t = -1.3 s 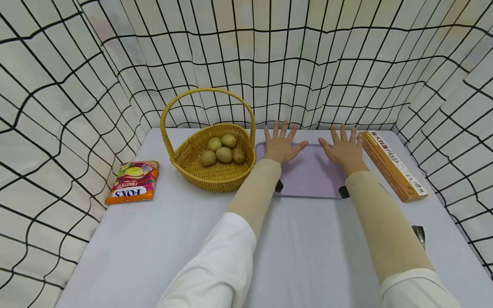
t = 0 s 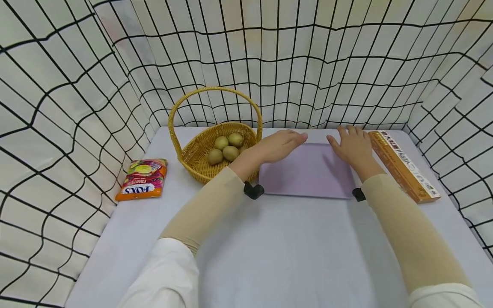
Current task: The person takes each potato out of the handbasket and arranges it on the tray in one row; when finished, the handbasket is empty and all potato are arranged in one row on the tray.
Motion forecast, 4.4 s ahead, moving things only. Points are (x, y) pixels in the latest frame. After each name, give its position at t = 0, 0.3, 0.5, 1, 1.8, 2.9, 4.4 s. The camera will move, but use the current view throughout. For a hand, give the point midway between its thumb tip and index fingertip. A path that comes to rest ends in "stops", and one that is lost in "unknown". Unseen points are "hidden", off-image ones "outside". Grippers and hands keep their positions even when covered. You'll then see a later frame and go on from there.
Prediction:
left hand: (295, 136) (273, 140) (253, 144) (208, 150) (170, 155) (176, 161) (184, 167)
right hand: (322, 131) (320, 129) (316, 126) (298, 122) (251, 137) (222, 137) (229, 141)

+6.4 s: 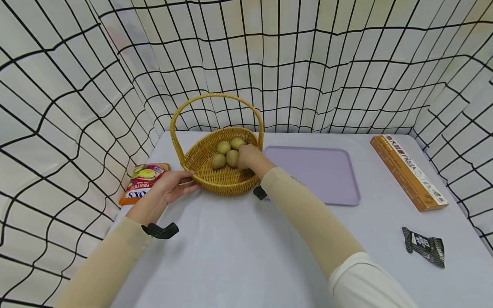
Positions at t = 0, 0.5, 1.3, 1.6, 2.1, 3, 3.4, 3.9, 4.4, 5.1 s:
small brown potato: hidden hidden hidden hidden hidden hidden (271, 153) (275, 160) (276, 162) (279, 165)
right hand: (230, 162) (229, 163) (229, 160) (228, 160) (234, 159) (254, 162) (263, 162) (264, 160) stops

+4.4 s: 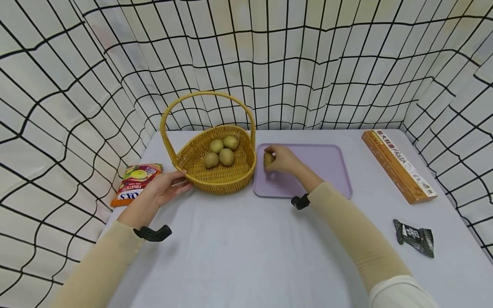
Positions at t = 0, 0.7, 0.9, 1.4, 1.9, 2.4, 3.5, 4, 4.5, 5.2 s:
right hand: (257, 160) (260, 160) (260, 159) (260, 159) (260, 154) (250, 149) (226, 142) (224, 138) (220, 134) (221, 143)

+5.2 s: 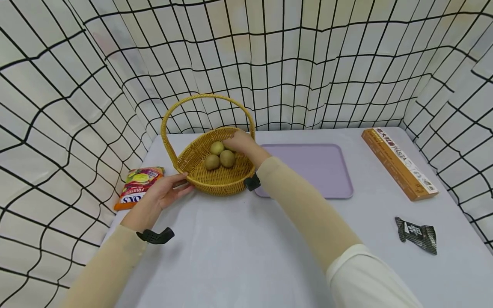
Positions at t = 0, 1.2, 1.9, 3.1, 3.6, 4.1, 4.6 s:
large oval yellow-brown potato: (227, 158) (227, 158) (225, 159) (223, 158) (222, 161) (229, 163) (237, 163)
right hand: (221, 144) (221, 153) (218, 156) (215, 151) (214, 157) (220, 160) (229, 159)

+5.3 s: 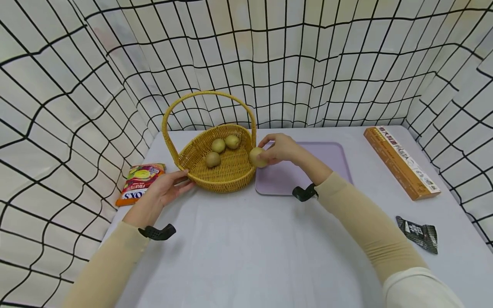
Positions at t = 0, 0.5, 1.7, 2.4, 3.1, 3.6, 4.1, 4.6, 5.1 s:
large oval yellow-brown potato: (258, 157) (270, 157) (280, 159) stops
right hand: (249, 154) (261, 153) (272, 153) (275, 151) (269, 143) (252, 142) (237, 148) (223, 148) (215, 145)

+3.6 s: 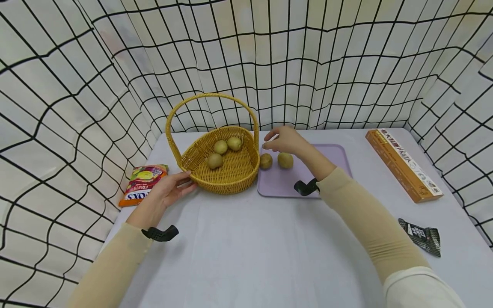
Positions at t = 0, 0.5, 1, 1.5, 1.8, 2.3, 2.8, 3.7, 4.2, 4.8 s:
right hand: (255, 144) (240, 150) (226, 149) (218, 147) (215, 147) (211, 147) (211, 147) (210, 152) (210, 155) (211, 158)

